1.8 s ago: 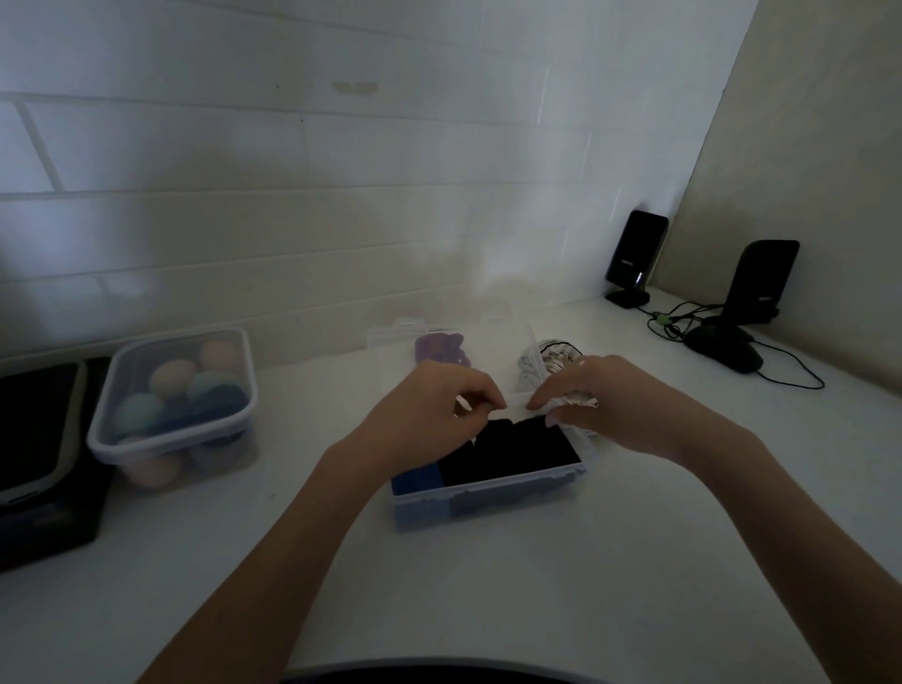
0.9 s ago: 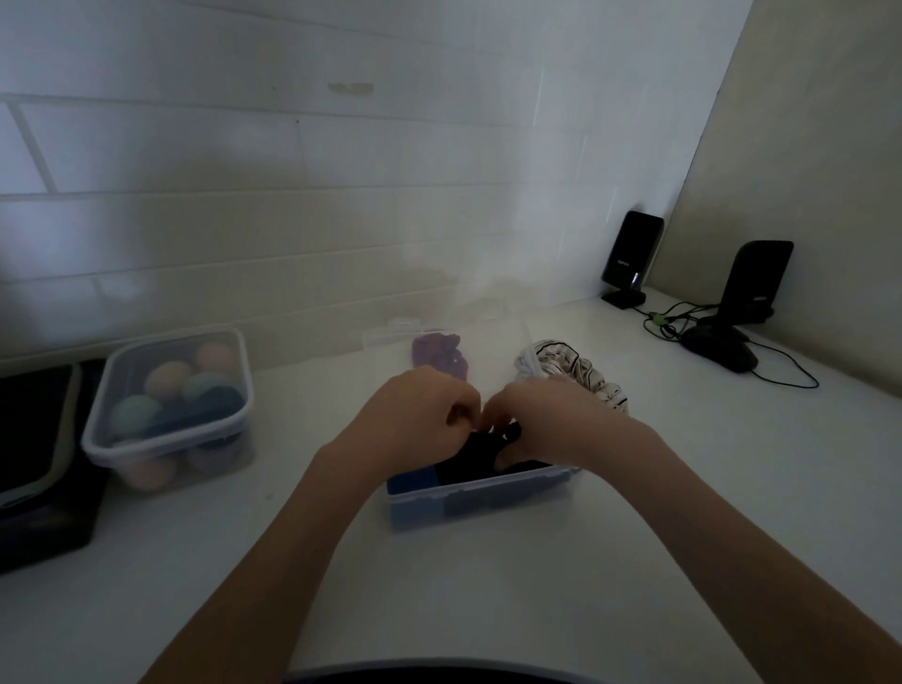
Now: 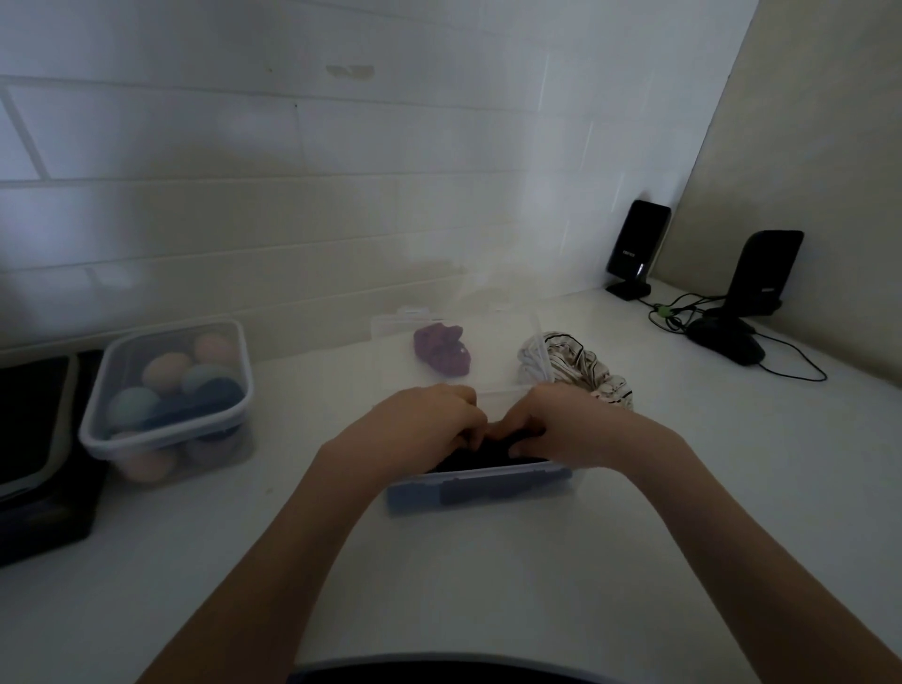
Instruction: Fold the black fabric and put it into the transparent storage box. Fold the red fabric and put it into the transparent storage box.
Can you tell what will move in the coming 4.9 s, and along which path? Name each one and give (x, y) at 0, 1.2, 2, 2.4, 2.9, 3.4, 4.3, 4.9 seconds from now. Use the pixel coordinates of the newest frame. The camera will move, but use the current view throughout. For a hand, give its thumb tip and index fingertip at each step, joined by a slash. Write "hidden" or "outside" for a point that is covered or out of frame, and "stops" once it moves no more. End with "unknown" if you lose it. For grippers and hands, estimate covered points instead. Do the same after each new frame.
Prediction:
red fabric: (441, 350) (441, 350) (441, 350) (441, 350) (462, 346) (515, 302) (437, 338) (448, 334)
transparent storage box with hinged lid: (482, 479) (482, 479) (482, 479) (478, 454) (452, 447) (465, 469) (461, 478) (461, 478)
left hand: (463, 436)/(476, 440) (454, 403)/(476, 413) (389, 349)/(396, 327) (388, 349)/(370, 324) (351, 344)/(349, 314) (375, 338)/(380, 311) (413, 311)/(430, 302) (452, 352)/(441, 295)
right hand: (507, 450)/(477, 442) (516, 404)/(492, 396) (548, 392)/(541, 384) (505, 357)/(489, 333) (475, 351)/(472, 349) (503, 328)/(507, 323) (459, 354)/(447, 317) (462, 346)/(458, 296)

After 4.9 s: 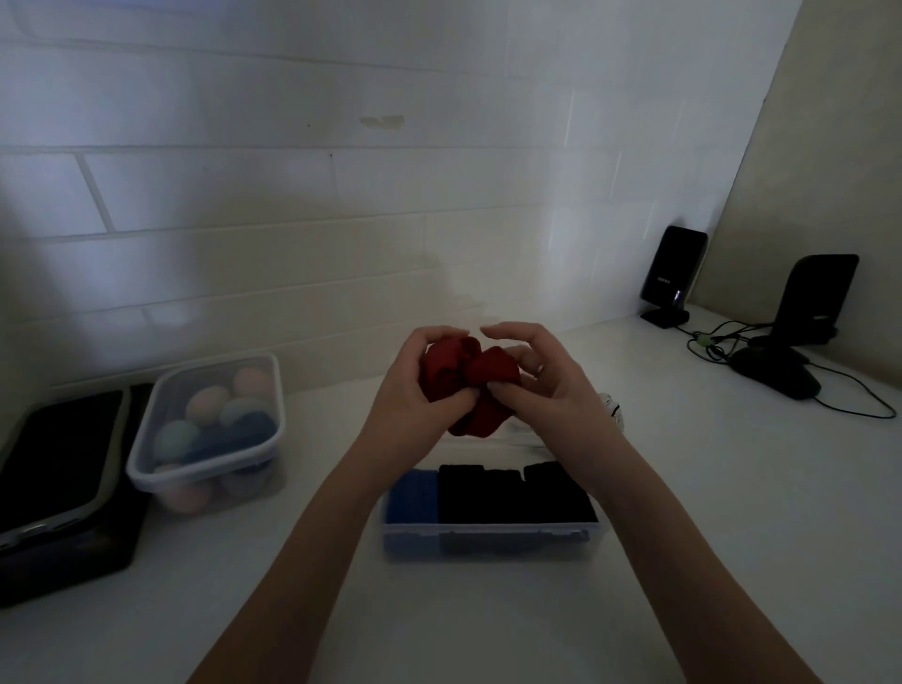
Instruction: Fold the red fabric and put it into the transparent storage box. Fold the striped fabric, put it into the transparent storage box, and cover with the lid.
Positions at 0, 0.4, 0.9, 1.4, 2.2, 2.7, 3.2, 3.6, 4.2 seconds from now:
red fabric: (468, 382) (462, 410) (432, 465) (433, 497) (430, 499) (425, 501) (425, 502) (425, 506) (435, 496)
striped fabric: (610, 413) (610, 413) (610, 413) (610, 413) (610, 413) (610, 413) (610, 413) (610, 413) (565, 410)
left hand: (478, 390)/(466, 332) (460, 432)/(487, 365) (402, 470)/(438, 418) (411, 477)/(429, 461) (418, 495)/(427, 458) (417, 497)/(433, 453) (409, 459)/(437, 450) (408, 450)/(433, 447) (391, 461)/(436, 448)
right hand: (487, 384)/(483, 334) (485, 417)/(448, 382) (443, 469)/(433, 421) (439, 526)/(448, 482) (433, 498)/(451, 470) (444, 527)/(450, 474) (448, 508)/(441, 453) (563, 375)/(564, 383) (592, 420)/(595, 436)

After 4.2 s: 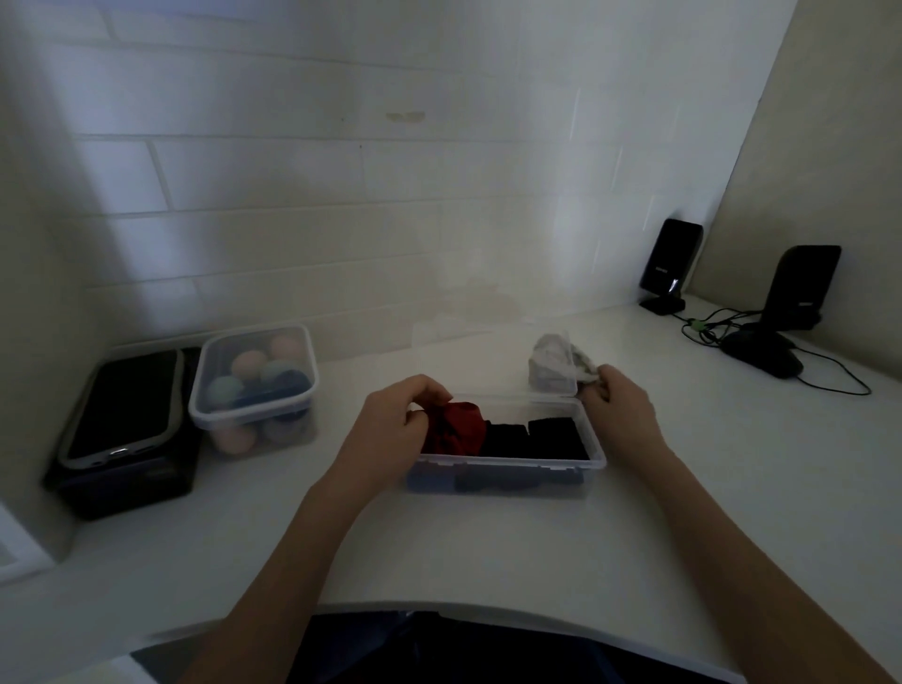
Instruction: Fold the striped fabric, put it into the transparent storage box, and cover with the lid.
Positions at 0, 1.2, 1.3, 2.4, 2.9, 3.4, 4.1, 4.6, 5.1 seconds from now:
red fabric: (452, 429) (473, 447) stops
striped fabric: (564, 367) (487, 366) (495, 371) (519, 369) (501, 373) (521, 378) (539, 425) (534, 436) (536, 425)
left hand: (411, 413)/(451, 402) (418, 302)/(424, 275) (483, 331)/(442, 277) (507, 385)/(527, 350) (490, 354)/(504, 366) (491, 407)/(499, 355) (491, 442)/(504, 408) (494, 448)/(510, 411) (509, 434)/(515, 397)
right hand: (589, 388)/(592, 401) (542, 348)/(547, 386) (517, 350)/(514, 388) (550, 355)/(507, 320) (515, 344)/(524, 297) (568, 372)/(540, 351) (570, 437)/(562, 401) (586, 440)/(564, 397) (575, 432)/(563, 409)

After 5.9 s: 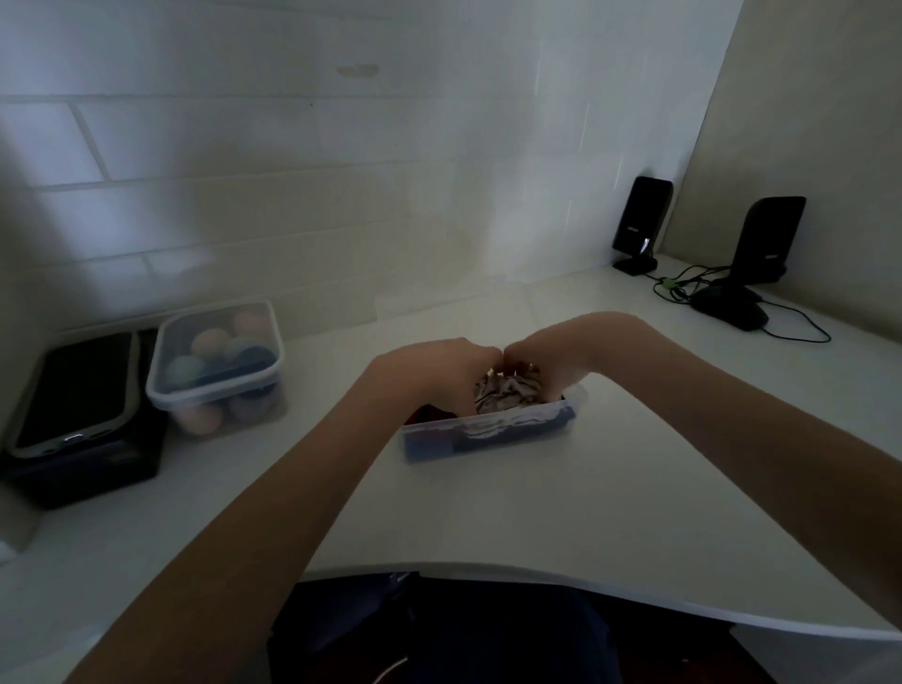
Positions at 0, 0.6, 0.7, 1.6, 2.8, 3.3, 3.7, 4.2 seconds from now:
transparent storage box with hinged lid: (486, 423) (486, 423) (486, 423) (486, 423) (488, 407) stops
left hand: (478, 415)/(493, 371) (498, 400)/(502, 377) (493, 401)/(498, 370) (490, 392)/(497, 365) (390, 306)/(391, 312) (387, 319)/(419, 340) (421, 357)/(425, 342) (426, 381)/(428, 344)
right hand: (537, 401)/(507, 373) (523, 388)/(503, 370) (523, 395)/(503, 373) (527, 407)/(500, 374) (557, 313)/(546, 323) (589, 315)/(553, 339) (567, 350)/(542, 331) (556, 366)/(538, 346)

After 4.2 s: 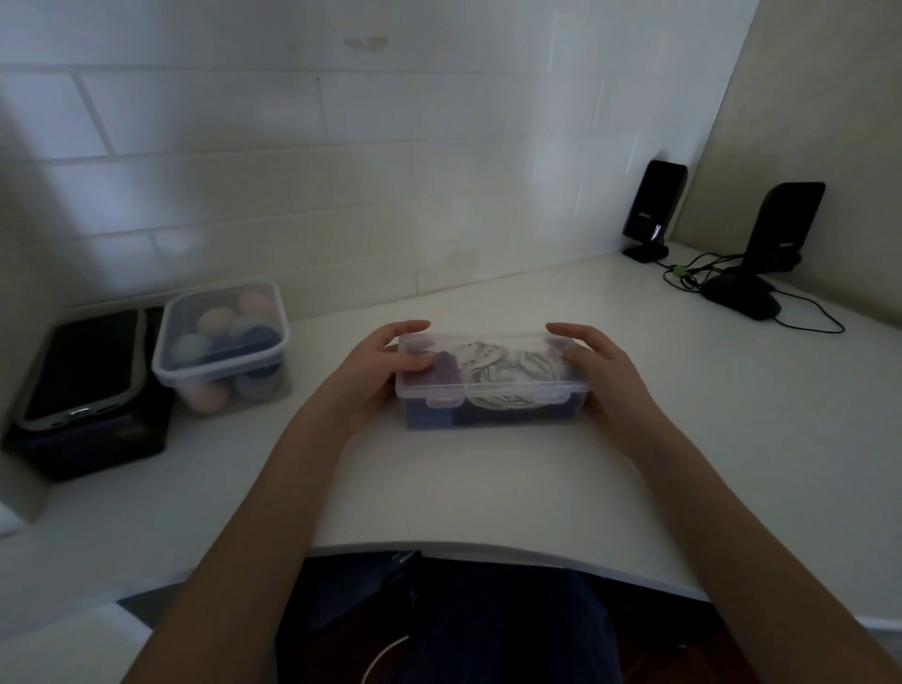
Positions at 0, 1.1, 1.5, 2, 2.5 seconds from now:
red fabric: (434, 374) (347, 329) (324, 318) (291, 287) (291, 291)
striped fabric: (509, 371) (459, 350) (394, 322) (363, 301) (368, 297)
transparent storage box with hinged lid: (492, 384) (456, 359) (393, 331) (360, 309) (362, 306)
left hand: (431, 364)/(433, 327) (432, 371)/(457, 326) (378, 339)/(388, 300) (363, 322)/(349, 282) (363, 324)/(349, 282)
right hand: (563, 351)/(544, 331) (493, 357)/(472, 324) (429, 331)/(403, 301) (385, 307)/(372, 281) (386, 302)/(382, 282)

